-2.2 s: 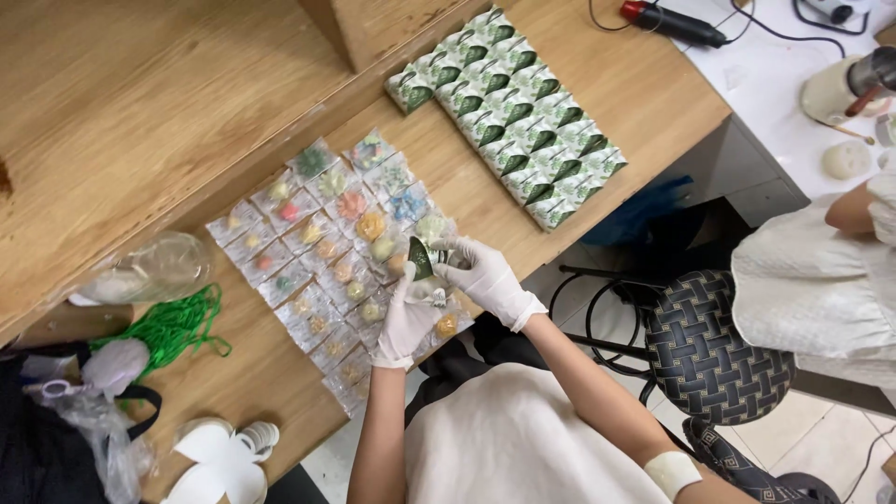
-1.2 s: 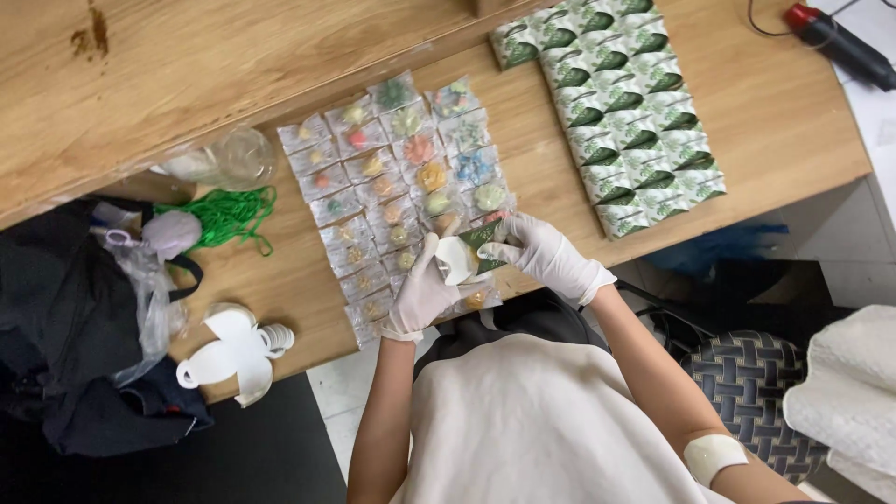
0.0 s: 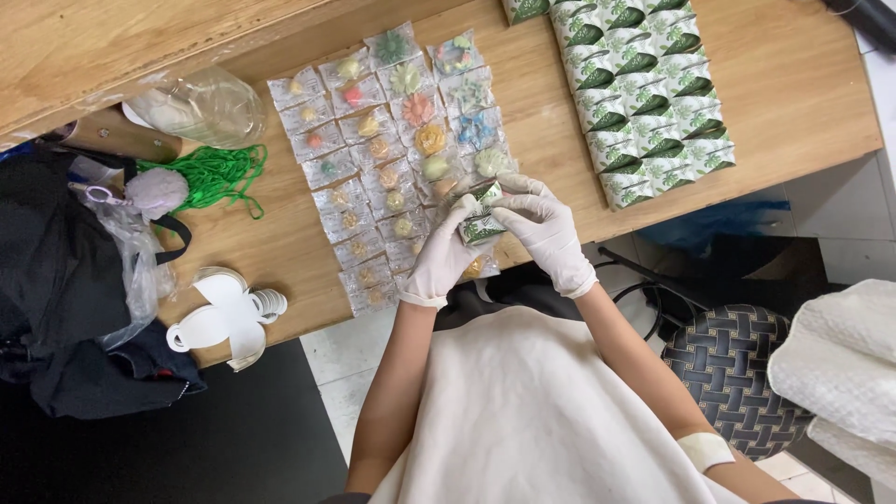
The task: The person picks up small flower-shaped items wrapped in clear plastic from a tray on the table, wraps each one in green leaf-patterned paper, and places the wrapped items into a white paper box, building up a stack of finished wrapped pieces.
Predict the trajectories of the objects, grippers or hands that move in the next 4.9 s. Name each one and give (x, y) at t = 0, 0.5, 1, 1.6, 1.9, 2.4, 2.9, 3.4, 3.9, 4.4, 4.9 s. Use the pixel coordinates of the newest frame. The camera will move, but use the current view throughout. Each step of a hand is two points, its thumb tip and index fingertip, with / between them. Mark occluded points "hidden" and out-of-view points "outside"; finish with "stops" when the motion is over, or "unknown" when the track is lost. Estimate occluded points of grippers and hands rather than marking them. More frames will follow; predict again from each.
green leaf-patterned paper box: (482, 216) (489, 221) (486, 215) (482, 221) (496, 195) (552, 49) (532, 57) (536, 53) (543, 38) stops
green leaf-patterned paper box: (228, 318) (228, 318) (228, 318) (228, 318) (228, 318) (228, 318) (228, 318) (228, 318) (228, 318) (204, 345) (184, 301)
left hand: (465, 200)/(485, 191) (487, 206)/(491, 195) (488, 212)/(488, 197) (462, 198)/(484, 197) (435, 223)/(444, 222) (377, 284)/(394, 273) (387, 296)/(402, 281) (382, 296)/(393, 284) (264, 317)/(242, 314) (246, 330)/(241, 325) (191, 313)/(179, 304)
right hand: (497, 215)/(495, 204) (506, 210)/(508, 199) (510, 213)/(514, 195) (497, 234)/(493, 220) (505, 194)/(507, 183) (544, 47)/(542, 36) (541, 29)/(539, 17) (541, 69)/(530, 40) (493, 165)/(493, 135) (512, 196)/(512, 164) (548, 188)/(559, 178)

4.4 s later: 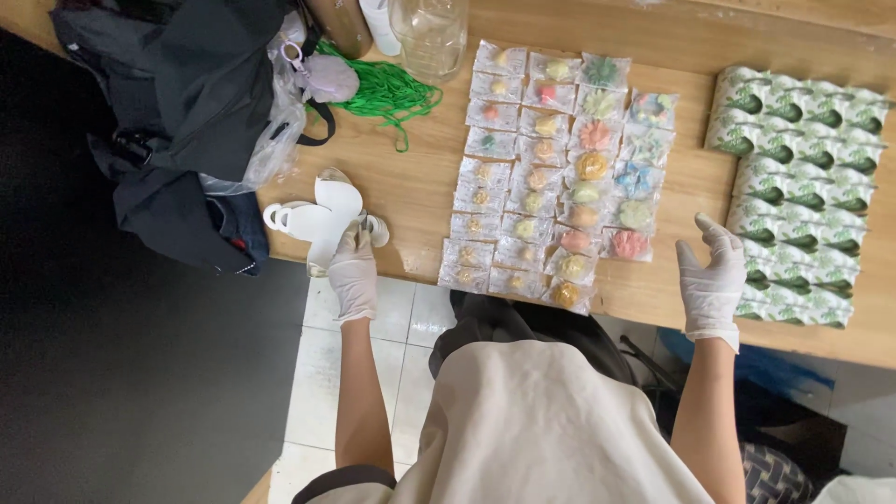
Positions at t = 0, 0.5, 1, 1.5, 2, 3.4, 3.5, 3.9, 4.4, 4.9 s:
green leaf-patterned paper box: (328, 224) (380, 176) (588, 233) (592, 233) (577, 233) (586, 230) (587, 228) (590, 224) (588, 227) (596, 221)
pink flower in clear plastic: (629, 244) (629, 244) (629, 244) (644, 228) (707, 210) (599, 230) (600, 228) (606, 228) (604, 218) hidden
left hand: (365, 231)/(361, 225) (378, 190)/(372, 177) (586, 273)/(605, 256) (560, 268)/(550, 233) (554, 267)/(559, 282) (567, 278)/(568, 263) (568, 272)/(564, 256) (576, 255)/(576, 251) (582, 247)/(572, 227) (592, 240)/(586, 200)
right hand: (675, 245)/(695, 218) (691, 255)/(700, 253) (632, 235)/(663, 244) (626, 228)/(639, 231) (687, 217)/(707, 213) (594, 239)/(625, 211) (593, 236)/(634, 207) (593, 231)/(633, 185) (615, 226)/(621, 210) (620, 229)/(621, 212)

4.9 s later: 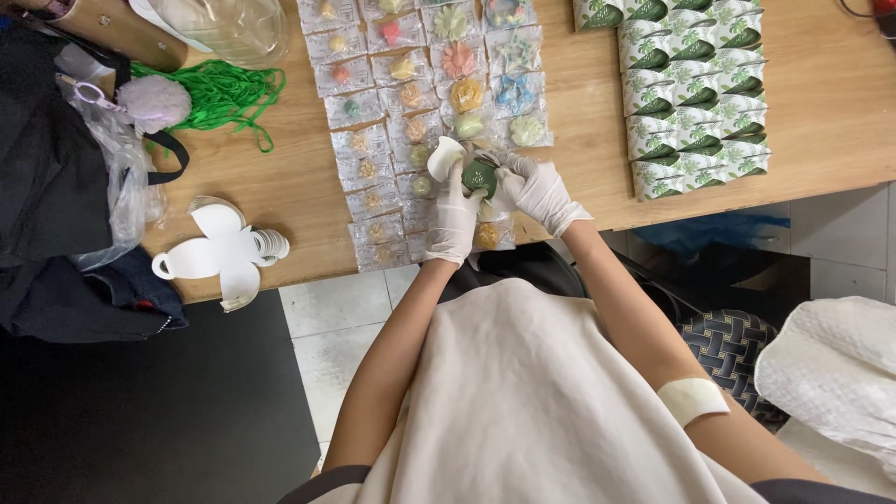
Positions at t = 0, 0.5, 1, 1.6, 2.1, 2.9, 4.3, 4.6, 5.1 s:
green leaf-patterned paper box: (476, 174) (475, 177) (482, 178) (481, 178) (478, 181) (481, 185) (480, 183) (479, 193) (476, 185)
left hand: (483, 192)/(461, 155) (475, 178)/(469, 165) (476, 172)/(479, 158) (469, 172)/(463, 146) (462, 193)/(462, 149) (476, 188)/(477, 157) (475, 194)/(469, 173) (469, 190)/(461, 172) (467, 186)/(442, 177)
right hand: (499, 174)/(495, 155) (488, 171)/(485, 152) (489, 174)/(483, 157) (489, 174)/(488, 162) (488, 179)/(485, 168) (491, 184)/(489, 171) (491, 184)/(482, 164) (489, 197)/(469, 172) (485, 174)/(466, 175)

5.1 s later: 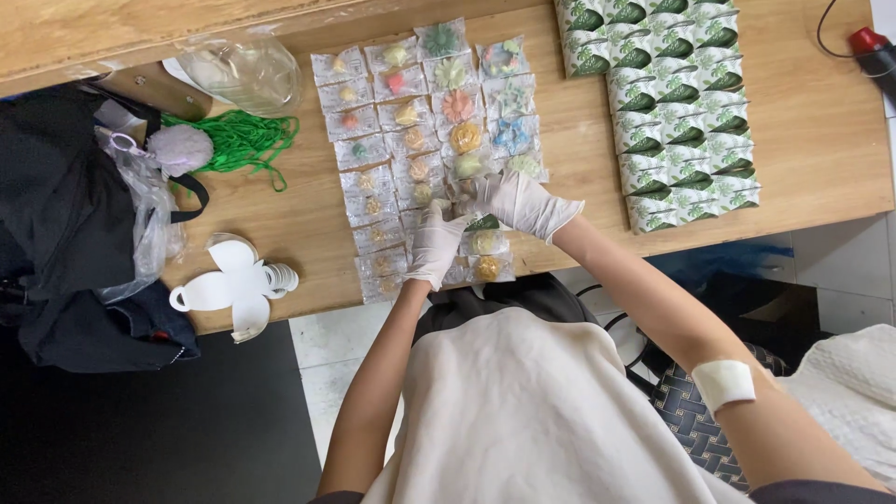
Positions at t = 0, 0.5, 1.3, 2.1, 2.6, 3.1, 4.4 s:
green leaf-patterned paper box: (479, 214) (476, 217) (488, 200) (488, 197) (489, 192) (511, 184) (587, 104)
left hand: (471, 215)/(447, 206) (440, 208)/(436, 206) (472, 199)/(469, 171) (489, 204)/(483, 197) (490, 200)/(482, 193) (486, 204)/(472, 186) (423, 276)/(400, 268)
right hand: (488, 204)/(469, 205) (493, 205)/(492, 197) (501, 203)/(502, 190) (503, 197)/(504, 185) (505, 188)/(511, 181) (520, 179)/(522, 168) (603, 103)/(605, 86)

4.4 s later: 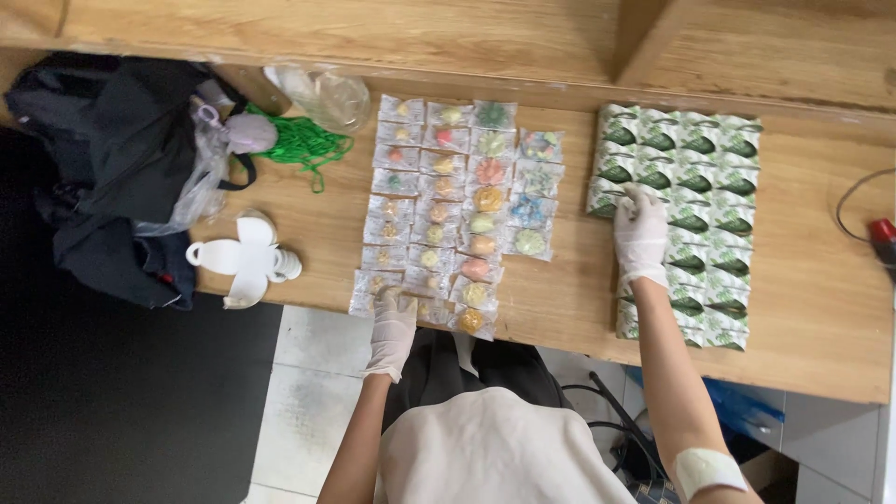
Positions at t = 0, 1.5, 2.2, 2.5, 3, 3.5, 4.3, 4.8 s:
green leaf-patterned paper box: (246, 259) (151, 244) (392, 246) (397, 264) (529, 272) (534, 264) (525, 264) (526, 262)
pale green flower in clear plastic: (529, 242) (529, 242) (529, 242) (517, 239) (625, 265) (547, 265) (532, 259) (529, 261)
left hand: (414, 302)/(395, 288) (70, 273)/(85, 289) (318, 291)/(321, 299) (342, 312)/(349, 315) (473, 291)/(467, 292) (500, 287)/(494, 302) (491, 289)/(483, 297) (498, 288)/(487, 299)
right hand: (622, 202)/(628, 188) (565, 338)/(577, 325) (516, 230)/(523, 238) (517, 232)/(521, 239) (616, 271)/(642, 267) (537, 272)/(558, 265) (531, 268)/(543, 253) (535, 271)/(546, 256)

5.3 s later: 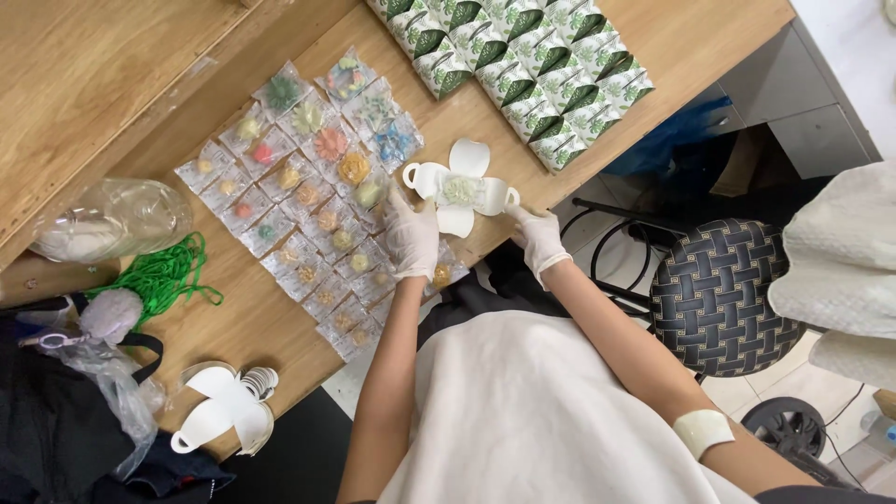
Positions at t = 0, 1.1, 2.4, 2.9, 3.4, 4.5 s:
left hand: (429, 197)/(393, 184) (461, 186)/(437, 168) (469, 200)/(477, 161) (472, 201)/(469, 199) (443, 201)/(414, 163) (476, 200)/(465, 181)
right hand: (508, 203)/(527, 202) (480, 188)/(510, 178) (473, 199)/(476, 191) (479, 200)/(477, 194) (475, 196)/(472, 188) (479, 194)/(480, 185)

